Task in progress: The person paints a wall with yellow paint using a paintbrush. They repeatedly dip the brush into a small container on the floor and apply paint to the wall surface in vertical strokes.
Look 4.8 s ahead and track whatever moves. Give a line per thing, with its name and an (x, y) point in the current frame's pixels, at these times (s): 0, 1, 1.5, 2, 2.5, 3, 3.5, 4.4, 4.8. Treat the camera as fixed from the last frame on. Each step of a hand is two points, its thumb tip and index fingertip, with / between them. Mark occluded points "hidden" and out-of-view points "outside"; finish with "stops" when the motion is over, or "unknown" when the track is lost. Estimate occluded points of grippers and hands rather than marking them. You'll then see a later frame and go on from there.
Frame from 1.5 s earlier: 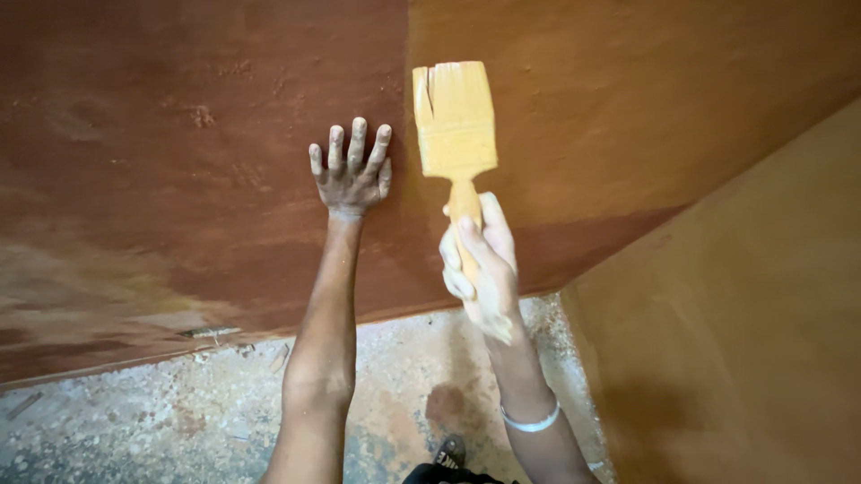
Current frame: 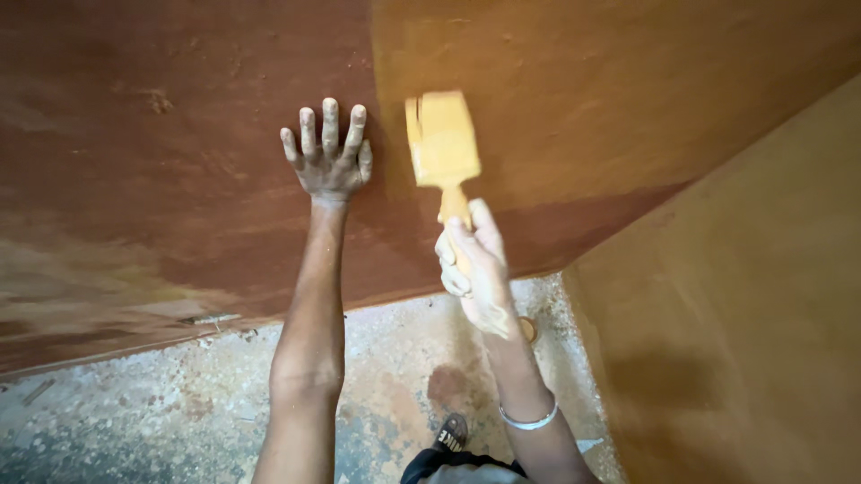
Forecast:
yellow paint-covered paintbrush: (448, 169) (465, 99) (444, 217) (450, 186) (442, 159) (414, 245) (435, 147) (434, 134) (414, 221)
left hand: (363, 135)/(359, 103) (364, 132)/(361, 99) (360, 129)/(354, 98) (363, 131)/(355, 99) (359, 129)/(353, 93) (358, 128)/(352, 92) (358, 128)/(353, 94) (361, 123)/(356, 87) (359, 121)/(354, 85)
right hand: (457, 221)/(452, 224) (474, 167)/(464, 162) (444, 243)/(451, 247) (452, 227)/(453, 227) (454, 217)/(449, 214) (417, 264)/(422, 271) (445, 204)/(441, 201) (441, 193)/(438, 185) (417, 245)/(423, 252)

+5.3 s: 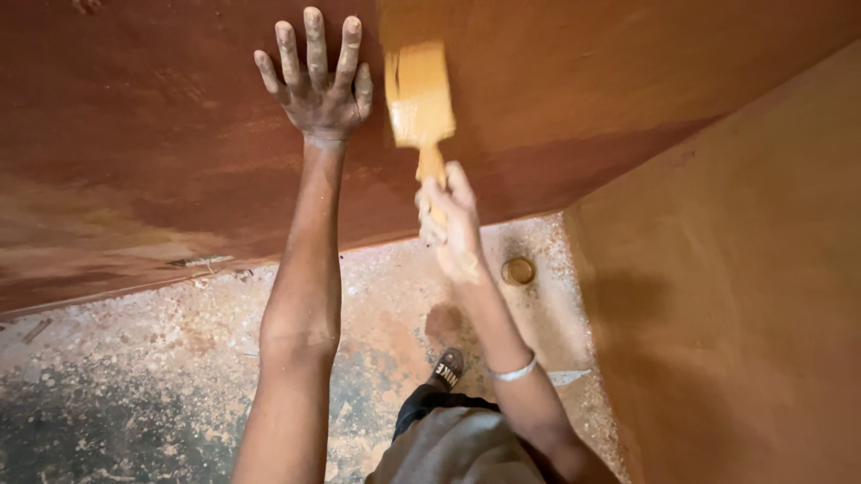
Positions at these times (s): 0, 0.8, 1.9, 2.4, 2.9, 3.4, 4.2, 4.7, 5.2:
yellow paint-covered paintbrush: (425, 132) (449, 103) (434, 214) (498, 50) (444, 191) (464, 140) (470, 125) (444, 174) (429, 216)
left hand: (357, 64)/(352, 20) (361, 68)/(356, 23) (378, 131)/(367, 76) (389, 146)/(373, 96) (397, 169)/(373, 126) (394, 176)/(372, 138) (396, 179)/(378, 143) (392, 186)/(375, 148) (387, 185)/(376, 144)
right hand: (429, 177)/(432, 184) (450, 162)/(451, 156) (434, 236)/(438, 239) (503, 127)/(493, 122) (448, 211)/(451, 217) (470, 184)/(469, 186) (475, 175)/(474, 177) (455, 211)/(450, 214) (432, 241)/(433, 244)

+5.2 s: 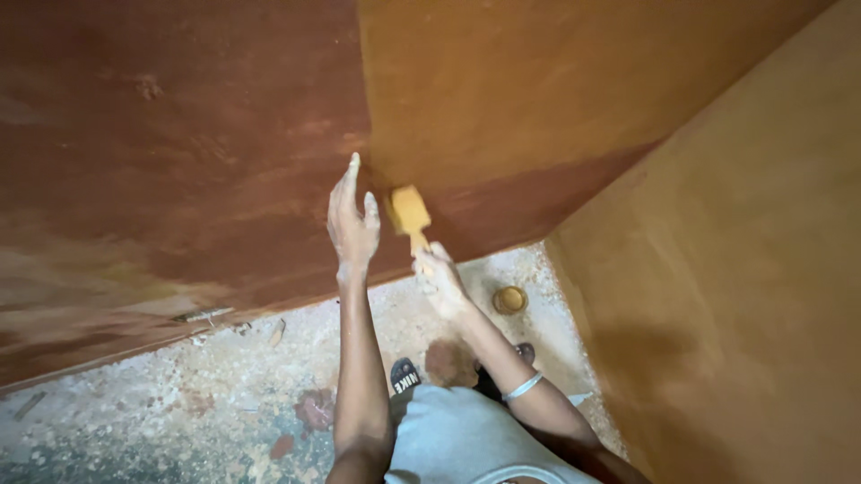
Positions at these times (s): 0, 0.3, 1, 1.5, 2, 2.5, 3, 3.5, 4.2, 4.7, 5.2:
yellow paint-covered paintbrush: (413, 225) (417, 183) (427, 195) (429, 207) (446, 93) (418, 219) (431, 108) (421, 166) (427, 211) (447, 130) (430, 179)
left hand: (368, 197)/(354, 158) (368, 199)/(356, 160) (377, 187)/(363, 152) (378, 184)/(366, 148) (374, 174)/(358, 138) (378, 174)/(363, 138) (379, 174)/(361, 139) (379, 174)/(363, 136) (386, 178)/(373, 142) (383, 171)/(368, 134) (377, 165)/(359, 129)
right hand: (418, 249)/(419, 252) (427, 218)/(427, 221) (434, 218)/(434, 223) (436, 235)/(435, 238) (460, 165)/(451, 157) (423, 237)/(424, 238) (445, 166)/(439, 159) (438, 203)/(441, 209) (429, 232)/(436, 235) (454, 180)/(452, 176) (441, 212)/(442, 214)

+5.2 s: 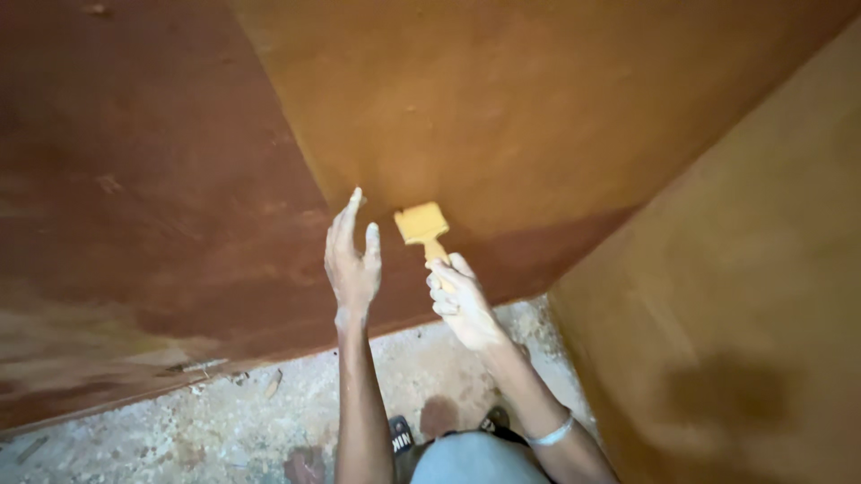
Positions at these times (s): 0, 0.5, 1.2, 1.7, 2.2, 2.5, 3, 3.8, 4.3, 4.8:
yellow paint-covered paintbrush: (426, 234) (427, 196) (429, 119) (396, 241) (368, 38) (390, 165) (439, 151) (442, 243) (415, 126) (412, 211)
left hand: (373, 225)/(356, 191) (368, 220)/(351, 184) (343, 192)/(321, 153) (301, 126)/(285, 92) (294, 96)/(284, 57) (290, 90)/(284, 47) (289, 92)/(273, 51) (324, 68)/(309, 10) (311, 77)/(297, 25) (309, 70)/(306, 23)
right hand: (438, 266)/(439, 268) (439, 243)/(436, 239) (449, 200)/(435, 186) (406, 274)/(409, 276) (407, 148)/(388, 137) (404, 226)/(399, 221) (452, 206)/(449, 204) (448, 266)/(458, 266) (437, 191)/(432, 182) (425, 253)/(432, 253)

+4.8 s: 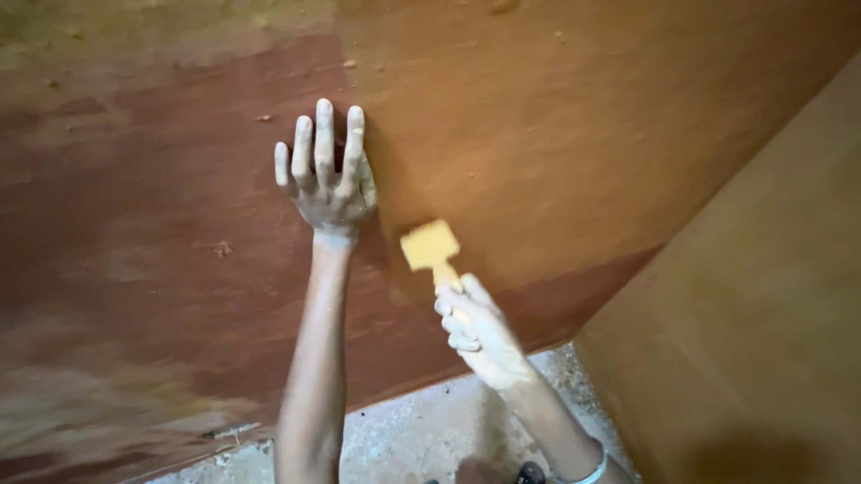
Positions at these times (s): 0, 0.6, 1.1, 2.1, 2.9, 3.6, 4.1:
yellow paint-covered paintbrush: (436, 257) (441, 296) (441, 182) (481, 167) (477, 234) (477, 299) (466, 242)
left hand: (355, 146)/(355, 112) (347, 149)/(349, 114) (351, 153)/(354, 116) (369, 157)/(364, 122) (388, 197)/(368, 164) (421, 267)/(403, 242) (422, 265)/(404, 239)
right hand: (448, 293)/(454, 293) (448, 330)/(450, 320) (468, 253)/(459, 239) (503, 251)/(502, 218) (497, 274)/(495, 270) (483, 320)/(487, 323) (478, 280)/(474, 274)

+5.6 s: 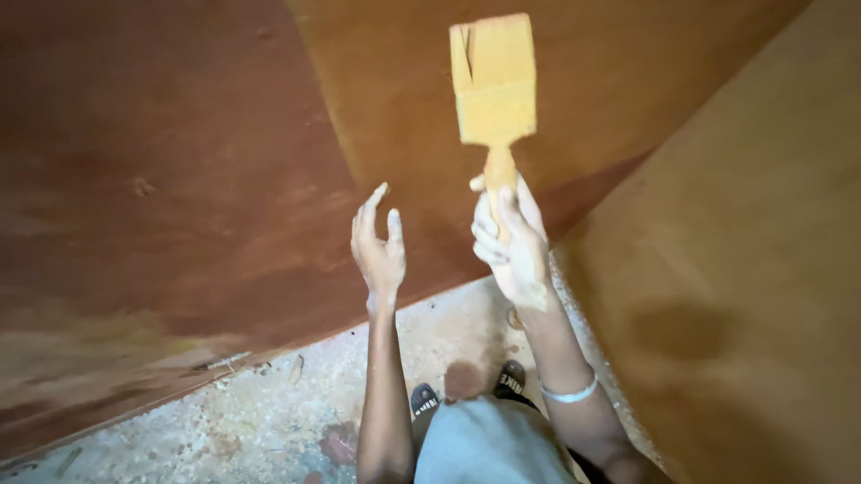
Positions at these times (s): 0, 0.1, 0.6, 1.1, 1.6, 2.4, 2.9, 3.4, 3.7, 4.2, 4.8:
yellow paint-covered paintbrush: (496, 128) (480, 132) (469, 196) (465, 231) (461, 136) (472, 130) (443, 247) (463, 129) (444, 246) (467, 115) (464, 172)
left hand: (393, 213)/(383, 189) (403, 207)/(392, 182) (422, 202)/(409, 180) (424, 198)/(413, 176) (387, 195)/(375, 174) (397, 193)/(386, 170) (397, 196)/(384, 174) (398, 198)/(384, 175) (400, 204)/(387, 181) stops
right hand: (511, 191)/(483, 190) (493, 187)/(473, 188) (482, 231)/(472, 237) (472, 257)/(468, 263) (485, 196)/(464, 193) (504, 198)/(476, 197) (450, 261)/(446, 269) (483, 189)/(464, 186) (451, 263)/(446, 271) (488, 184)/(469, 179) (489, 231)/(471, 227)

